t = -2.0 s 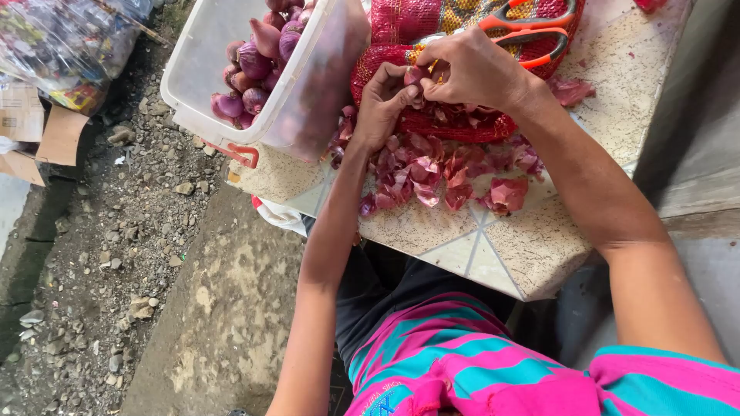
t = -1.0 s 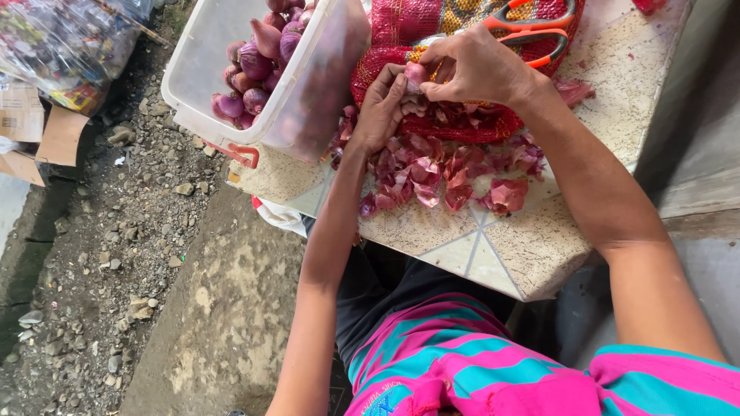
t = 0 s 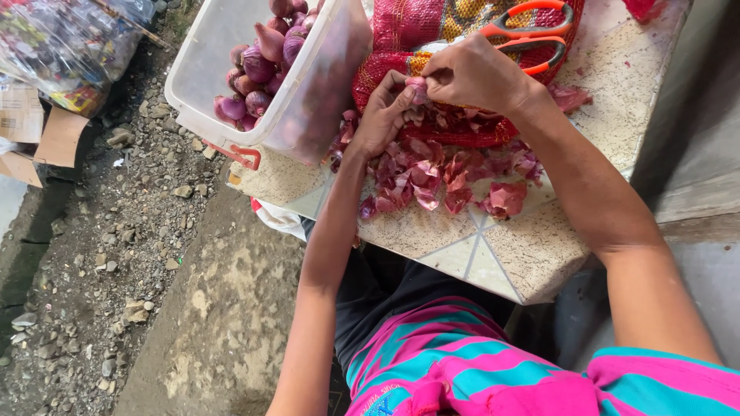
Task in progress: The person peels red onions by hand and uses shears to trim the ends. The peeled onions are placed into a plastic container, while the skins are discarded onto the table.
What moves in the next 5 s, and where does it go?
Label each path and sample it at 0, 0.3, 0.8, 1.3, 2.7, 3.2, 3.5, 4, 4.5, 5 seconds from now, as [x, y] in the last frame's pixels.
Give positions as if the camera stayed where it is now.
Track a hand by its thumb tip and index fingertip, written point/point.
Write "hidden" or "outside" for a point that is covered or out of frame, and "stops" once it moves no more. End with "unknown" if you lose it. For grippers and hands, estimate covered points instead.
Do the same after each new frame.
left hand: [411, 92]/[410, 87] [411, 91]/[412, 80] [414, 96]/[413, 77] [414, 96]/[407, 79] [413, 96]/[406, 80] [413, 95]/[413, 78] [413, 96]/[414, 77] [415, 94]/[417, 76] [409, 93]/[409, 73] [410, 93]/[409, 66]
right hand: [429, 78]/[425, 73] [433, 89]/[433, 87] [436, 79]/[433, 76] [427, 83]/[434, 79] [420, 82]/[429, 85] [422, 87]/[426, 79] [425, 81]/[436, 85] [437, 78]/[448, 78] [428, 72]/[426, 66] [421, 77]/[424, 66]

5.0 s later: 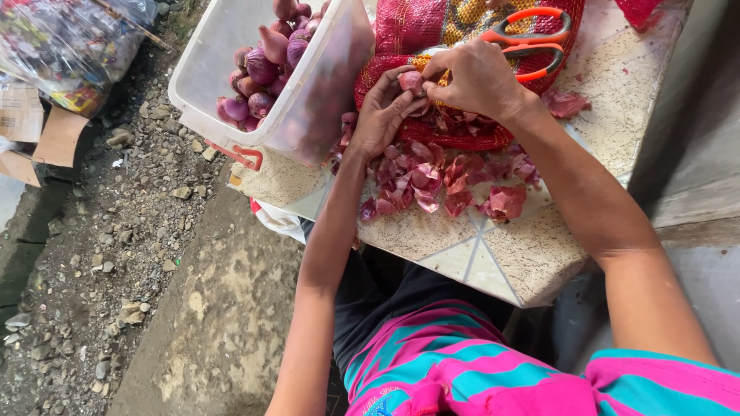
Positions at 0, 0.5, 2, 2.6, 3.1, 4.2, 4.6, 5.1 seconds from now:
right hand: [423, 81]/[425, 71] [429, 78]/[429, 76] [421, 90]/[416, 79] [419, 82]/[416, 80] [429, 80]/[432, 81] [416, 90]/[410, 63] [415, 79]/[408, 70] [422, 87]/[414, 63]

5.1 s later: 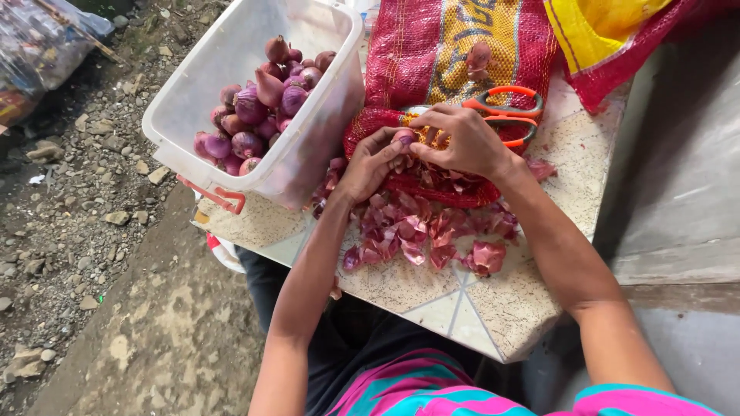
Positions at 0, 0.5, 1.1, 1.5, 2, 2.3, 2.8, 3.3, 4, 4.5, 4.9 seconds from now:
left hand: [402, 144]/[410, 129] [404, 145]/[413, 132] [402, 146]/[404, 132] [403, 147]/[403, 134] [398, 143]/[404, 133] [397, 144]/[405, 130] [385, 139]/[398, 109] [391, 141]/[396, 114] [398, 144]/[398, 119] [401, 147]/[397, 126] [402, 146]/[407, 119]
right hand: [414, 146]/[407, 124] [414, 148]/[407, 128] [419, 129]/[413, 118] [416, 128]/[411, 124] [417, 132]/[414, 130] [419, 127]/[419, 128] [423, 114]/[424, 118] [403, 138]/[405, 118] [417, 119]/[418, 122] [408, 129]/[410, 127] [420, 115]/[420, 119]

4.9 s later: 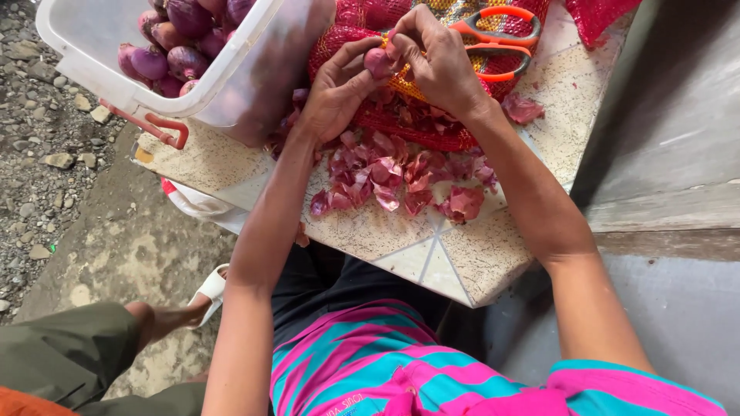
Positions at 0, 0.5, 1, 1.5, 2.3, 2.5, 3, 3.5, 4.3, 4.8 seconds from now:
left hand: [373, 75]/[379, 41] [366, 67]/[376, 34] [370, 73]/[375, 35] [371, 74]/[378, 38] [367, 75]/[375, 39] [370, 79]/[376, 44] [376, 81]/[377, 52] [376, 83]/[378, 53] [374, 83]/[369, 57] [378, 86]/[375, 55]
right hand: [395, 36]/[394, 40] [392, 40]/[394, 41] [385, 61]/[382, 53] [390, 56]/[390, 54] [412, 37]/[413, 42] [404, 42]/[407, 40] [386, 72]/[384, 56] [386, 66]/[383, 59] [379, 63]/[385, 60] [389, 59]/[391, 58]

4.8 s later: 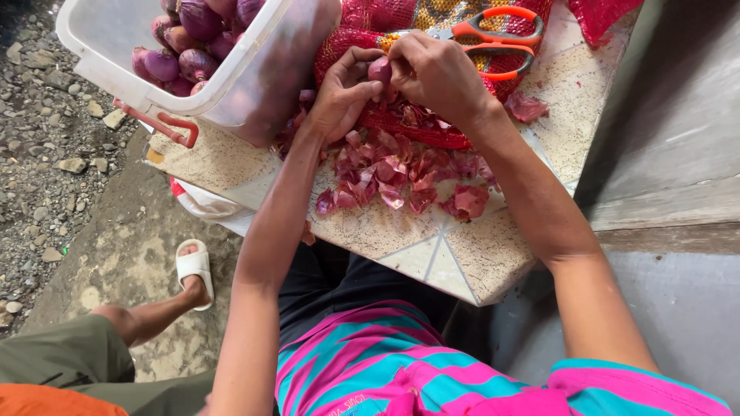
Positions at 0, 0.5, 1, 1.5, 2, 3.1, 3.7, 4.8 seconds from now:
right hand: [394, 60]/[396, 59] [411, 52]/[411, 51] [388, 73]/[383, 58] [385, 78]/[379, 64] [387, 76]/[376, 64] [393, 69]/[392, 68] [402, 59]/[405, 59] [386, 83]/[393, 54]

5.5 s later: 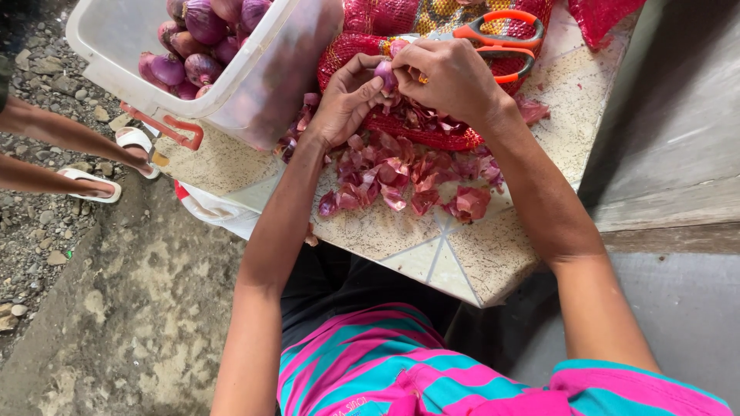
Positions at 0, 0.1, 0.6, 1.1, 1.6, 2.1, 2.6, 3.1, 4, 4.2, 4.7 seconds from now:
left hand: [381, 83]/[384, 66] [383, 83]/[386, 66] [382, 83]/[382, 67] [381, 84]/[382, 66] [382, 83]/[381, 70] [384, 85]/[385, 69] [386, 88]/[392, 64] [381, 81]/[392, 52] [382, 85]/[387, 62] [384, 87]/[390, 63] [378, 81]/[388, 51]
right hand: [398, 67]/[396, 65] [397, 66]/[397, 66] [397, 75]/[397, 70] [393, 79]/[398, 70] [397, 70]/[399, 71] [403, 70]/[407, 74] [412, 63]/[416, 65] [423, 55]/[427, 55] [387, 63]/[396, 60] [395, 53]/[403, 50] [400, 52]/[411, 45]

